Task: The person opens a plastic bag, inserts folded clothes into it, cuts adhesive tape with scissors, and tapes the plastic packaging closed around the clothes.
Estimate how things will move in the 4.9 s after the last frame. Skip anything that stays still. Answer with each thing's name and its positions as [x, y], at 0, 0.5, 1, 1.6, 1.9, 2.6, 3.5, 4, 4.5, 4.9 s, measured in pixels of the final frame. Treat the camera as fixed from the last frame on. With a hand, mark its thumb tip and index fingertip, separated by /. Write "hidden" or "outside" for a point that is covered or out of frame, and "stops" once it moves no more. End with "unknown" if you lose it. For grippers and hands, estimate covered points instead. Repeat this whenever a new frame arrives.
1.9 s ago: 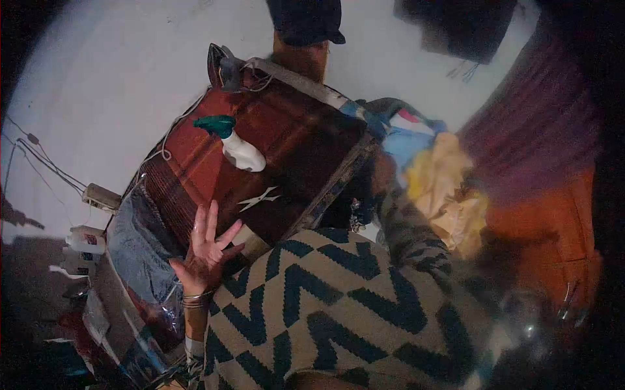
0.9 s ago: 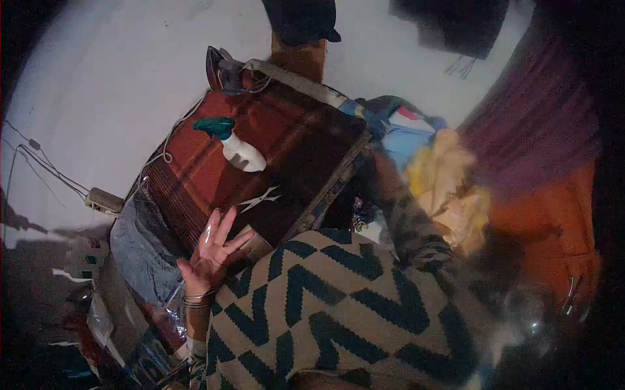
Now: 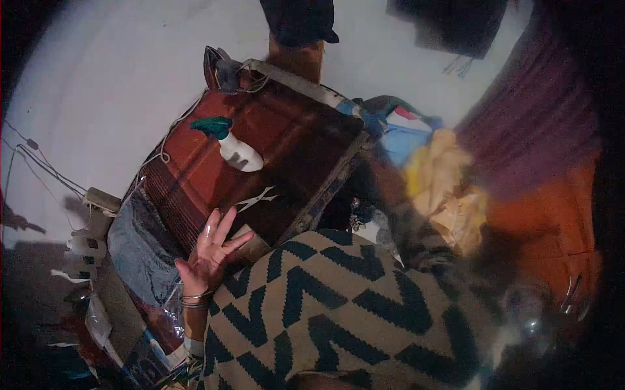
roll of clear adhesive tape: [253, 247] [253, 247] [253, 247] [253, 247] [253, 247] [250, 245] [241, 255] [231, 254] [205, 245] [221, 234]
left hand: [171, 264]/[217, 207] [188, 260]/[234, 213] [205, 236]/[191, 204] [188, 242]/[186, 202] [187, 244]/[189, 202] [170, 257]/[185, 178] [195, 234]/[212, 208] [181, 240]/[198, 217] [165, 241]/[174, 222] [129, 266]/[156, 223]
right hand: [363, 162]/[369, 161] [241, 230]/[242, 222] [311, 175]/[312, 169] [357, 166]/[363, 165] [359, 163]/[366, 173] [246, 236]/[237, 215] [212, 231]/[216, 229] [205, 233]/[206, 231] [226, 254]/[214, 244] [227, 239]/[225, 228]

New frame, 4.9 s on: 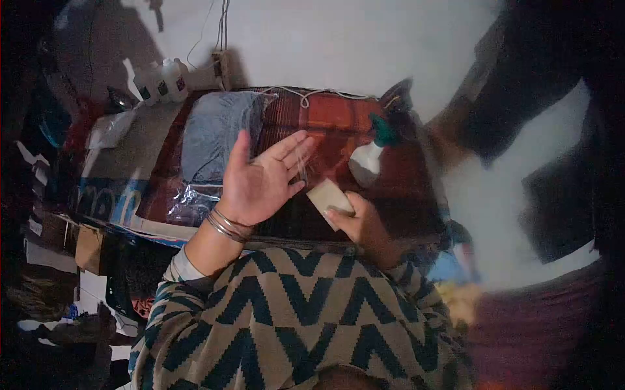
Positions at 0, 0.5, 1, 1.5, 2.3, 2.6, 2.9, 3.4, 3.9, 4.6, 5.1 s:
roll of clear adhesive tape: [330, 203] [327, 205] [317, 210] [316, 219] [298, 219] [298, 215] [293, 211] [301, 205] [298, 211] [296, 214] [289, 209]
black-handled scissors: [348, 208] [348, 208] [348, 208] [358, 215] [365, 204] [352, 200] [354, 196] [360, 203] [353, 207] [348, 209] [370, 218]
left hand: [247, 131]/[306, 137] [221, 138]/[306, 137] [235, 136]/[316, 146] [241, 126]/[327, 155] [258, 127]/[335, 185] [254, 128]/[333, 188] [247, 128]/[330, 177] [240, 117]/[342, 163] [233, 123]/[343, 168] [227, 130]/[345, 178] [204, 115]/[335, 156]
right hand: [328, 210]/[329, 201] [326, 210]/[326, 205] [365, 213]/[368, 204] [368, 226]/[374, 217] [397, 232]/[395, 193] [385, 225]/[380, 188] [383, 221]/[382, 182] [392, 230]/[397, 196] [387, 232]/[390, 198] [383, 233]/[385, 203] [403, 247]/[406, 205]

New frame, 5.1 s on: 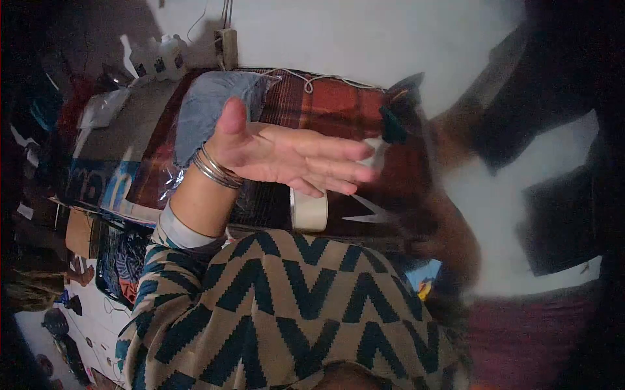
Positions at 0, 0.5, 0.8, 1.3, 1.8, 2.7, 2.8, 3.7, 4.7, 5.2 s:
roll of clear adhesive tape: [309, 210] [318, 231] [310, 236] [301, 212] [286, 191] [291, 226] [291, 225] [290, 229] [293, 234] [296, 238]
black-handled scissors: [380, 216] [364, 217] [357, 215] [368, 201] [324, 176] [346, 203] stops
left hand: [213, 93]/[362, 153] [192, 112]/[376, 188] [183, 129]/[373, 195] [203, 87]/[333, 109] [201, 103]/[287, 106] [231, 142]/[297, 144] [234, 139]/[299, 142] [243, 155]/[308, 169] [252, 163]/[313, 179] [266, 183]/[318, 182]
right hand: [411, 248]/[417, 205] [396, 245]/[398, 206] [389, 243]/[392, 209] [383, 229]/[386, 196] [317, 179]/[318, 167] [409, 265]/[405, 266] [414, 263]/[409, 265] [417, 270]/[411, 271] [385, 250]/[386, 249] [310, 217]/[312, 215]

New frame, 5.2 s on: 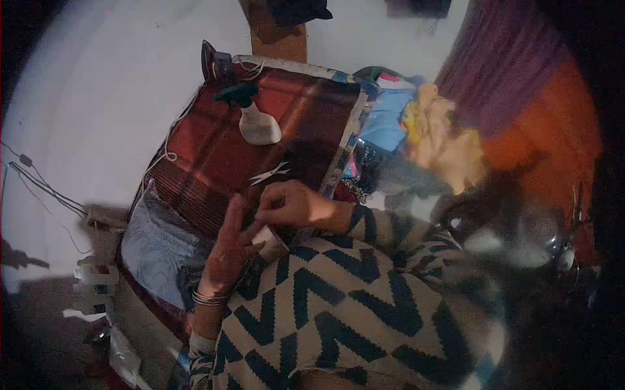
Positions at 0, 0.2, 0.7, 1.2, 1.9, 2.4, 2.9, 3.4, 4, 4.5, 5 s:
roll of clear adhesive tape: [270, 244] [260, 248] [265, 248] [263, 249] [271, 249] [260, 250] [235, 214] [228, 170] [217, 171] [216, 153] [214, 165]
clear plastic bag of folded clothes: [161, 252] [161, 252] [161, 252] [161, 252] [161, 252] [161, 252] [161, 252] [161, 252] [161, 252] [161, 252] [176, 246]
left hand: [199, 255]/[230, 197] [182, 257]/[209, 199] [182, 254]/[216, 198] [178, 258]/[216, 201] [211, 256]/[251, 206] [234, 234]/[205, 202] [201, 195]/[186, 167] [207, 149]/[199, 132] [192, 149]/[168, 136] [139, 174]/[124, 165] [211, 295]/[177, 295]
right hand: [263, 218]/[263, 215] [319, 157]/[316, 162] [355, 147]/[353, 154] [351, 151]/[355, 156] [260, 233]/[249, 221] [307, 174]/[304, 172] [349, 163]/[348, 165] [349, 172]/[349, 171] [225, 183]/[228, 162] [223, 167]/[215, 148] [230, 249]/[232, 233]

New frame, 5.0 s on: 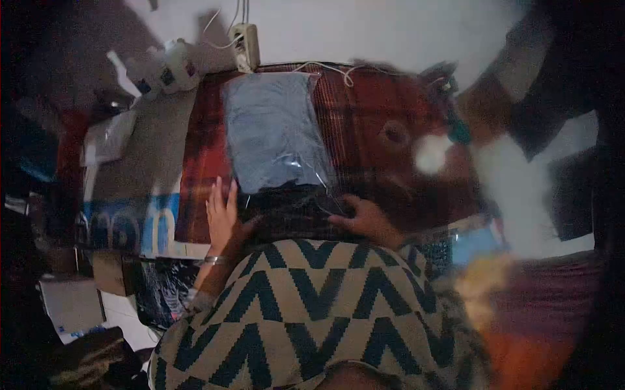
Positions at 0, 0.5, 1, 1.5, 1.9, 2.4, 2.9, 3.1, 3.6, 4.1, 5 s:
clear plastic bag of folded clothes: [276, 144] [270, 144] [277, 162] [273, 154] [277, 129] [273, 154] [262, 150] [262, 148] [277, 159] [243, 147] [242, 160]
left hand: [257, 216]/[234, 180] [214, 224]/[213, 217] [236, 245]/[219, 229] [205, 231]/[201, 213] [87, 58]/[105, 32] [99, 35]/[117, 20] [67, 61]/[85, 51] [65, 61]/[82, 50] outside outside [295, 53]/[274, 34]
right hand: [336, 213]/[343, 201] [335, 222]/[336, 222] [345, 252]/[349, 248] [350, 230]/[354, 230] [470, 58]/[461, 77] outside/[436, 16] outside/[456, 30] outside/[457, 30] outside/[411, 5] outside/[362, 9] [383, 45]/[358, 39]

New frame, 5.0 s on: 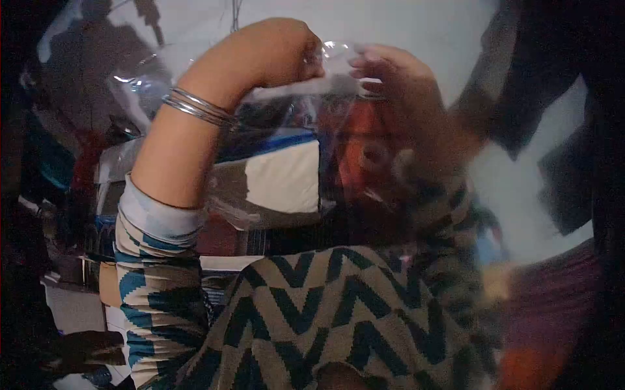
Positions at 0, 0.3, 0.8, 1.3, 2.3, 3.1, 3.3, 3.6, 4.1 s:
black-handled scissors: hidden [386, 204] [394, 213] [400, 112] [368, 94] [350, 96] [341, 90] [338, 98] [330, 104]
left hand: [318, 76]/[302, 63] [328, 71]/[310, 58] [326, 73]/[304, 62] [324, 76]/[308, 67] [322, 78]/[320, 67] [325, 83]/[326, 69] [321, 85]/[317, 66] [276, 90]/[264, 78] [283, 81]/[272, 66]
right hand: [371, 67]/[356, 64] [397, 204]/[405, 190] [403, 223]/[408, 215] [434, 144]/[434, 111] [395, 115]/[390, 98] [362, 114]/[362, 96] [362, 108]/[360, 96] [366, 114]/[363, 105] [366, 115]/[368, 101]

